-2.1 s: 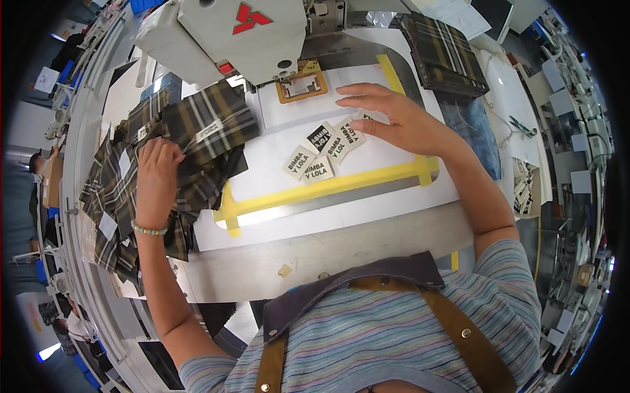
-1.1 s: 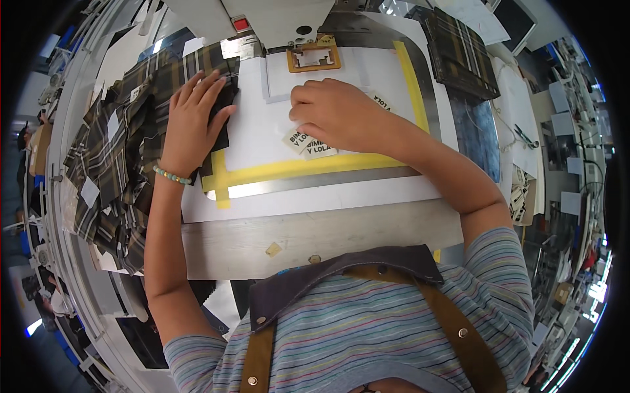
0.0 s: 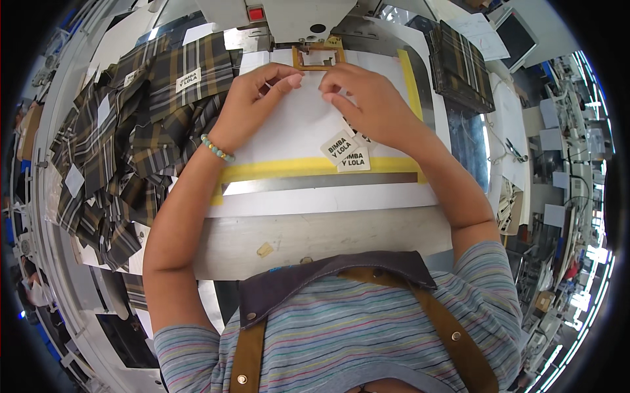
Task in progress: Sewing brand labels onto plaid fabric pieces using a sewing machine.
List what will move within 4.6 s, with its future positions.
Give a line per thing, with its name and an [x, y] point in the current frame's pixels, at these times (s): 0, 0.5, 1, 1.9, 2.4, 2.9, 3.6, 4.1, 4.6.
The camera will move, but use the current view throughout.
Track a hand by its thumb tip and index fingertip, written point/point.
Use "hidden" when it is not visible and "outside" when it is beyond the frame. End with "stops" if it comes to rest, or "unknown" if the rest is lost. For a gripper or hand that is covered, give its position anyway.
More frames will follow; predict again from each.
translucent backing sheet: [311, 100] [321, 100] [320, 104] [333, 89] [320, 101] [322, 104] [335, 94] [344, 77] [335, 74]
left hand: [293, 85]/[297, 76] [305, 107]/[304, 95] [299, 92]/[301, 99] [294, 90]/[297, 87] [310, 95]/[305, 98] [301, 98]/[299, 96] [303, 94]/[302, 91] [317, 121]/[329, 102] [315, 125]/[328, 97]
right hand: [329, 95]/[332, 96] [334, 86]/[328, 74] [336, 94]/[334, 93] [358, 72]/[358, 76] [333, 96]/[330, 97] [350, 92]/[349, 92] [362, 88]/[364, 86] [376, 74]/[380, 71] [349, 64]/[352, 61]

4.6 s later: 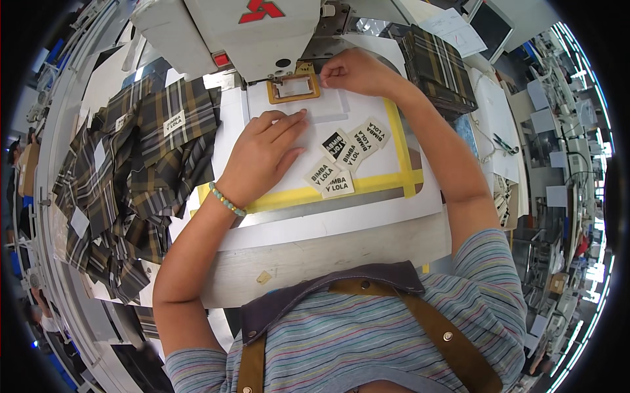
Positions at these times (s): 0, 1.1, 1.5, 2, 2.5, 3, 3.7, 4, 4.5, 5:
left hand: [297, 154]/[305, 126] [295, 148]/[296, 112] [293, 149]/[295, 116] [289, 144]/[291, 111] [291, 144]/[292, 111] [303, 141]/[292, 102] [290, 142]/[274, 103] [278, 130]/[272, 107] [309, 141]/[292, 101] [313, 145]/[292, 103]
right hand: [324, 86]/[328, 83] [328, 122]/[333, 88] [340, 102]/[353, 73] [331, 121]/[330, 97] [312, 137]/[309, 103] [313, 137]/[310, 102] [425, 84]/[425, 63] [439, 96]/[437, 81] [434, 98]/[436, 81] [434, 102]/[436, 81]

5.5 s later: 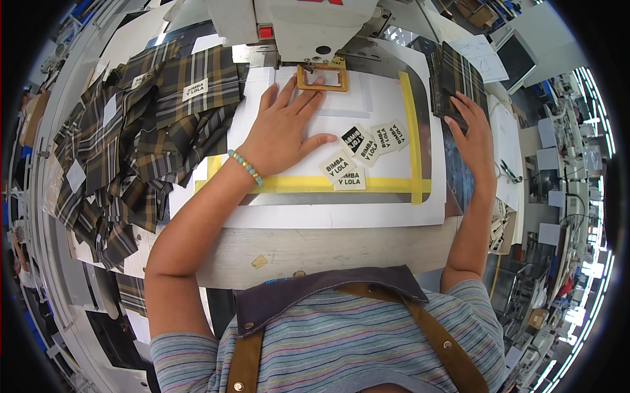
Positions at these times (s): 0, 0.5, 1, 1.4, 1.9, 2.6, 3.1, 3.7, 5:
plaid fabric piece: [462, 79] [462, 79] [462, 79] [462, 79] [466, 87] [466, 80] [381, 78] [321, 84] [320, 89]
left hand: [332, 137]/[319, 91] [328, 136]/[318, 93] [310, 127]/[314, 100] [308, 129]/[314, 111] [315, 130]/[323, 116] [377, 147]/[395, 134] [352, 122]/[361, 114] [278, 120]/[287, 108] [268, 137]/[282, 104]
right hand: [451, 119]/[456, 98] [451, 117]/[457, 99] [454, 97]/[455, 87] [458, 110]/[458, 106] [461, 110]/[462, 108] [438, 89]/[438, 80] [392, 116]/[389, 108] [367, 108]/[364, 99] [365, 138]/[360, 109]

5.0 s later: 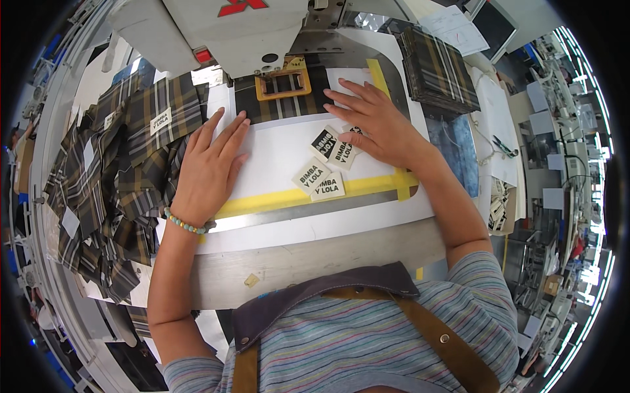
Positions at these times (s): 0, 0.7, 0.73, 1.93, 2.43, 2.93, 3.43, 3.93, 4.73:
Bimba y Lola label: [325, 142] [325, 142] [325, 142] [325, 146] [308, 144] [294, 143] [299, 91] [283, 87] [282, 86]
Bimba y Lola label: [343, 153] [343, 153] [343, 153] [340, 154] [323, 159] stops
left hand: [239, 155]/[247, 120] [241, 159]/[244, 130] [241, 159]/[245, 130] [260, 167]/[270, 148] [300, 155]/[301, 125] [298, 150]/[295, 134] [264, 121]/[268, 106] [274, 129]/[278, 116] unknown
right hand: [340, 138]/[330, 108] [344, 137]/[335, 114] [344, 137]/[335, 114] [323, 159]/[330, 149] [323, 134]/[315, 142] [307, 133]/[305, 128] [309, 84]/[309, 83] [288, 77]/[289, 72] [312, 84]/[301, 83]

